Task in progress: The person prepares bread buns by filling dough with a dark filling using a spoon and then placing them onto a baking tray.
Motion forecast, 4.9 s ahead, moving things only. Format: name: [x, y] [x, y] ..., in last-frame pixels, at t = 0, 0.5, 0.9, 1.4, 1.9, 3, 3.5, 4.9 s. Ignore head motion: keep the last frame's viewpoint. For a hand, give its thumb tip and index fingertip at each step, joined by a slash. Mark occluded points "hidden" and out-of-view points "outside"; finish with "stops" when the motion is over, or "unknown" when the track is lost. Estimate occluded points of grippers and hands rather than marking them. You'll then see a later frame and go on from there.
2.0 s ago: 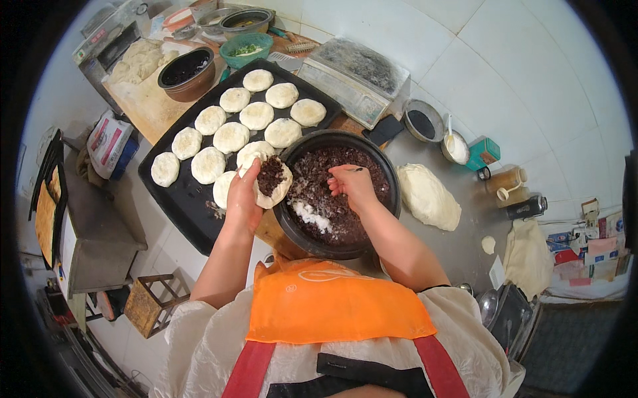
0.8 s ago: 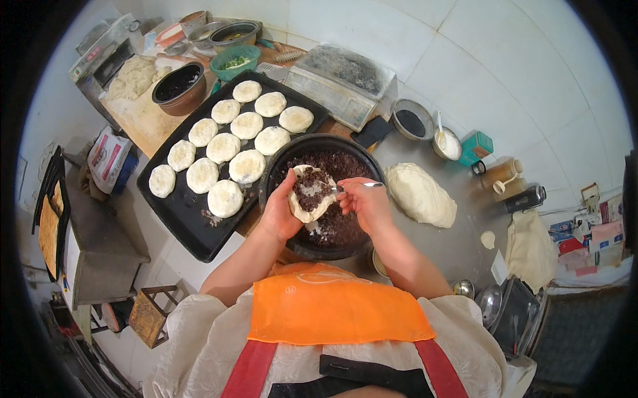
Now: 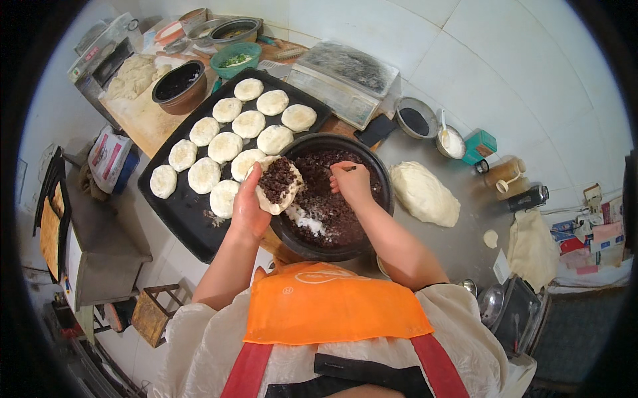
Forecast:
metal spoon: [333, 173] [323, 167] [337, 178] [330, 191] [324, 203] stops
dough bun with dark filling: [278, 184] [302, 183] [303, 186] [316, 177] [329, 186] [335, 200] [325, 186] [411, 247]
left hand: [254, 163]/[273, 159] [280, 162]/[301, 159] [281, 163]/[304, 159] [307, 173]/[318, 163] [320, 189]/[327, 169] [334, 175]/[346, 182] [309, 157]/[336, 164] [399, 203]/[416, 223]
right hand: [336, 166]/[333, 169] [340, 175]/[335, 166] [354, 172]/[346, 171] [317, 206]/[331, 162] [338, 191]/[341, 171] [331, 203]/[337, 190] [332, 194]/[339, 188] [421, 255]/[425, 234]

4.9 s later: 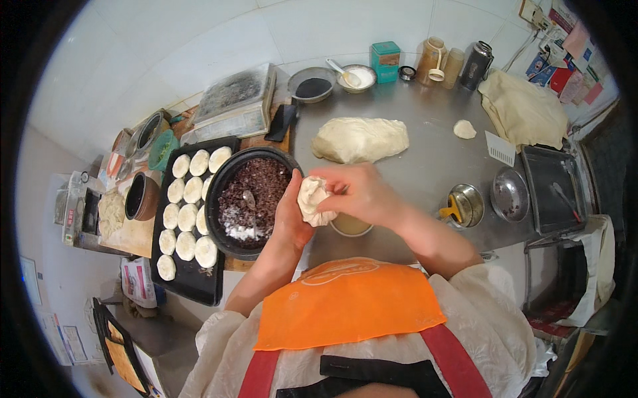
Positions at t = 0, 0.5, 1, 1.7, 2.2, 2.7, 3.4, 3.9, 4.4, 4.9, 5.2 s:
dough bun with dark filling: [316, 201] [350, 206] [350, 215] [224, 263] [180, 273] [186, 275] [178, 272] stops
dough piece for a bun: [464, 129] [464, 129] [464, 129] [464, 129] [464, 129] [464, 129] [464, 129] [465, 130] [459, 123] [382, 177] [311, 181]
left hand: [292, 171]/[323, 175] [316, 183]/[346, 186] [252, 238]/[279, 230] [198, 258]/[228, 244] [175, 316]/[188, 307] [187, 303]/[189, 297] [192, 254]/[179, 253] [180, 253]/[167, 256] [224, 211]/[212, 195] [357, 164]/[369, 167] [293, 172]/[302, 171]
right hand: [327, 203]/[316, 181] [353, 217]/[345, 181] [357, 219]/[343, 209] [241, 279]/[224, 232] [185, 279]/[173, 261] [191, 279]/[179, 265] [292, 229]/[286, 222] [456, 140]/[471, 136] [455, 130]/[455, 123] [372, 165]/[378, 158] [319, 154]/[319, 168]

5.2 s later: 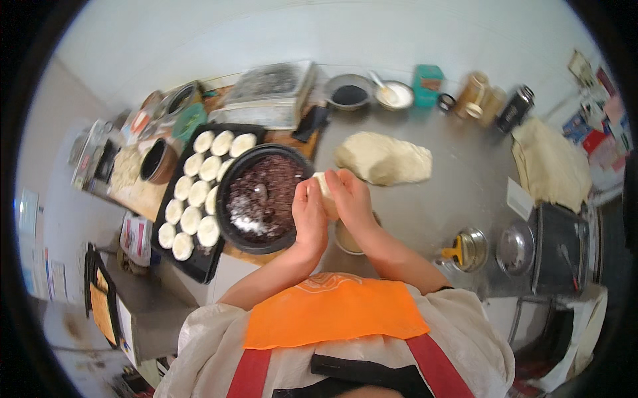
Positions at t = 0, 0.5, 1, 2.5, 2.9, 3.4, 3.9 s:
metal spoon: [259, 199] hidden hidden [271, 193] [275, 197] [271, 194] [249, 202]
dough piece for a bun: [325, 194] [249, 194] [241, 202] [179, 224] [185, 221] [192, 217] [225, 206]
left hand: [310, 179]/[320, 179] [237, 181]/[257, 176] [242, 173]/[261, 186] [205, 225]/[198, 207] [198, 215]/[203, 208] [196, 215]/[206, 211] [225, 200]/[240, 190]
right hand: [339, 168]/[336, 181] [282, 149]/[271, 166] [261, 158]/[266, 174] [273, 187]/[278, 188] [273, 191]/[273, 197] [274, 187]/[270, 189] [262, 209]/[248, 201]

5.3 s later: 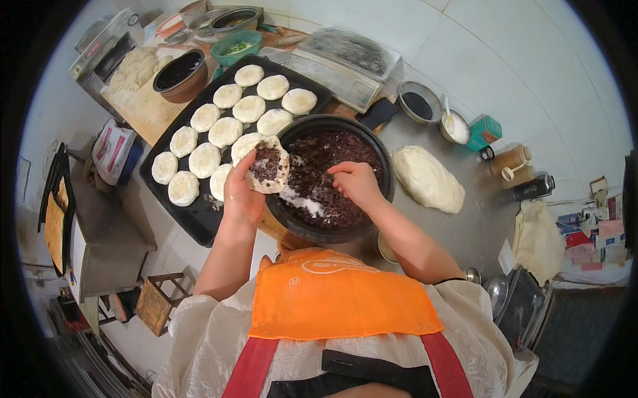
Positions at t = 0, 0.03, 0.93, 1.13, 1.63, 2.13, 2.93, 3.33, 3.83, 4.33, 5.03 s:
metal spoon: [327, 177] [326, 177] [331, 160] [323, 176] [333, 189] [321, 168] [335, 172] [338, 162] hidden hidden hidden
dough piece for a bun: [267, 165] [267, 165] [301, 172] [301, 175] [276, 165] [301, 175] [305, 174] [307, 170] [320, 161] [321, 175] [320, 169]
left hand: [251, 152]/[262, 144] [250, 152]/[261, 144] [277, 155]/[300, 150] [278, 156]/[300, 151] [254, 147]/[269, 141] [277, 156]/[298, 153] [290, 156]/[309, 152] [286, 152]/[306, 149] [302, 149]/[319, 142] [326, 172]/[329, 160] [308, 157]/[321, 149]
right hand: [338, 176]/[331, 172] [336, 175]/[329, 172] [347, 181]/[341, 170] [350, 175]/[340, 170] [347, 189]/[339, 184] [343, 182]/[337, 171] [356, 169]/[348, 168] [361, 170]/[357, 164] [327, 207]/[336, 163] [337, 182]/[342, 162] [320, 193]/[323, 167]

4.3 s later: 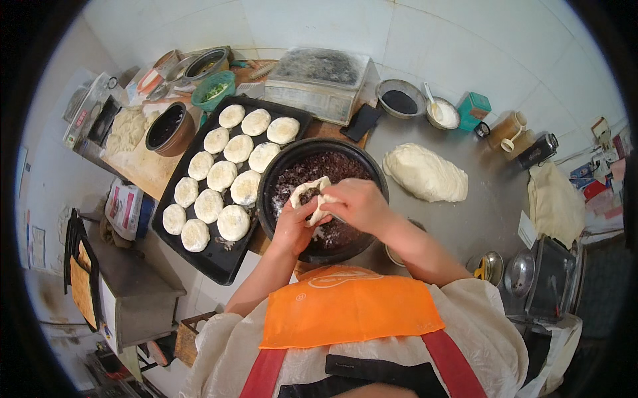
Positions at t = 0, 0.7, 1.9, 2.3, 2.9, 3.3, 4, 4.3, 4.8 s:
dough piece for a bun: [311, 201] [309, 195] [319, 201] [324, 212] [349, 217] [403, 235] [395, 244] [421, 250] [253, 273]
left hand: [315, 197]/[317, 184] [296, 186]/[308, 175] [299, 175]/[325, 178] [303, 176]/[328, 179] [329, 185]/[356, 193] [384, 198]/[406, 210] [375, 240]/[381, 234] [366, 256]/[387, 264] [219, 267]/[248, 256]
right hand: [327, 204]/[327, 183] [314, 218]/[310, 193] [327, 209]/[319, 190] [328, 215]/[326, 205] [408, 191]/[426, 152] [419, 239]/[424, 209] [397, 250]/[387, 238] [425, 260]/[419, 221] [260, 286]/[243, 253]

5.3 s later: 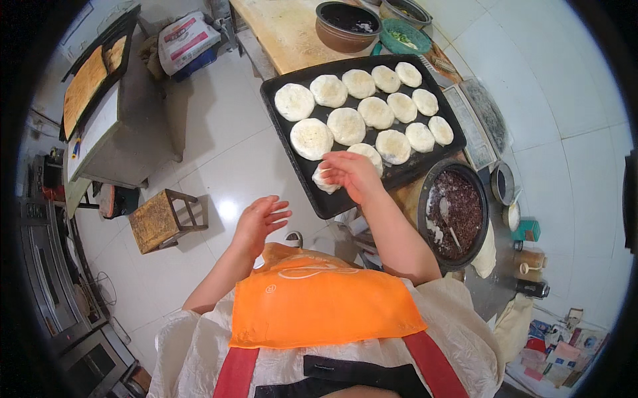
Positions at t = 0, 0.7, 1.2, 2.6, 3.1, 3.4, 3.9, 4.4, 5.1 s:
left hand: [270, 197]/[278, 198] [321, 179]/[319, 185] [319, 163]/[317, 170] [265, 181]/[272, 179] [268, 185]/[274, 183] [262, 191]/[267, 189] [254, 192]/[258, 191] [249, 205]/[253, 206] [259, 206]/[262, 206]
right hand: [333, 159]/[328, 159] [332, 155]/[327, 157] [340, 161]/[336, 164] [316, 131]/[335, 113] [364, 135]/[392, 128] [352, 121]/[377, 110] [342, 99]/[367, 90] [350, 68]/[369, 61] [376, 95]/[399, 93]

